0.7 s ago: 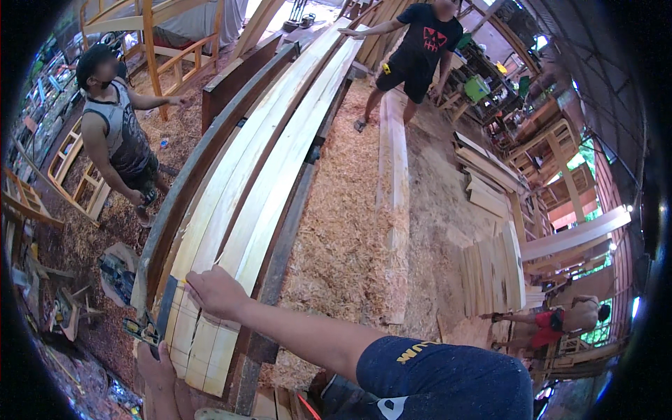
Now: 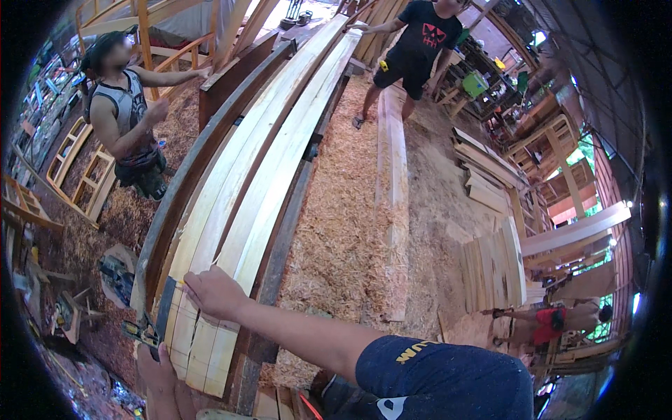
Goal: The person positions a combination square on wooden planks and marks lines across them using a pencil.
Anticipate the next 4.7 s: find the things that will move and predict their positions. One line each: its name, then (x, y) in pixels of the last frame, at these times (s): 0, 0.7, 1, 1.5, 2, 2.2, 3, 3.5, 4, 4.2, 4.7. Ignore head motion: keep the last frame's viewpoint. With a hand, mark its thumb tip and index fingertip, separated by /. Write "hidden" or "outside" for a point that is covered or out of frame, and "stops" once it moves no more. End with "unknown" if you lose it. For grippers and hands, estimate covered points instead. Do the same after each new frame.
metal combination square: (158, 323) (156, 323) (158, 325) (140, 328) (188, 289) (199, 296) (203, 296) (193, 301) (244, 318) (225, 241) (220, 131)
yellow pencil: (183, 285) (182, 283) (193, 255) (215, 208) hidden hidden hidden (205, 215) hidden hidden hidden
left hand: (159, 342)/(149, 346) (160, 345)/(150, 346) (161, 344)/(150, 344) (155, 351)/(141, 350) (199, 305)/(178, 310) (208, 313)/(186, 317) (217, 313)/(190, 317) (204, 318)/(183, 322) (258, 328)/(234, 325) (270, 291)/(239, 279) (399, 292)/(403, 279)
right hand: (185, 285)/(195, 282) (186, 284)/(192, 279) (196, 273)/(189, 260) (214, 238)/(214, 214) (219, 243)/(217, 219) (223, 247)/(221, 224) (224, 248)/(221, 225) (216, 244)/(208, 224) (263, 301)/(259, 294) (256, 221)/(256, 222) (246, 151)/(246, 145)

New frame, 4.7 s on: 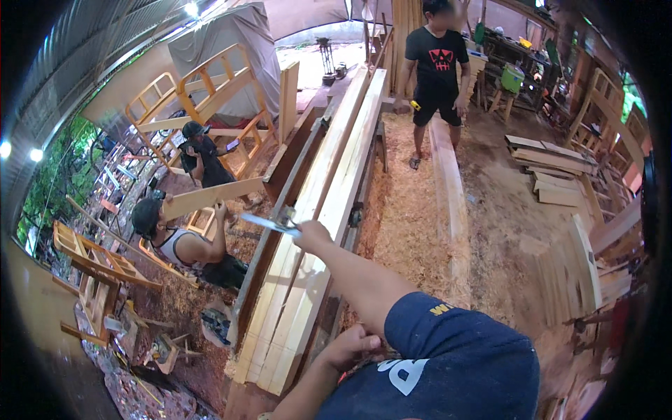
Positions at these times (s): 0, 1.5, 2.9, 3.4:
metal combination square: (276, 226) (396, 316) (375, 309) (385, 312)
left hand: (367, 327)/(385, 318) (302, 346)/(270, 335) (303, 347)/(258, 337) (302, 347)/(258, 337)
right hand: (297, 237)/(297, 231) (404, 321)/(410, 319) (392, 313)/(395, 309) (399, 318)/(401, 313)

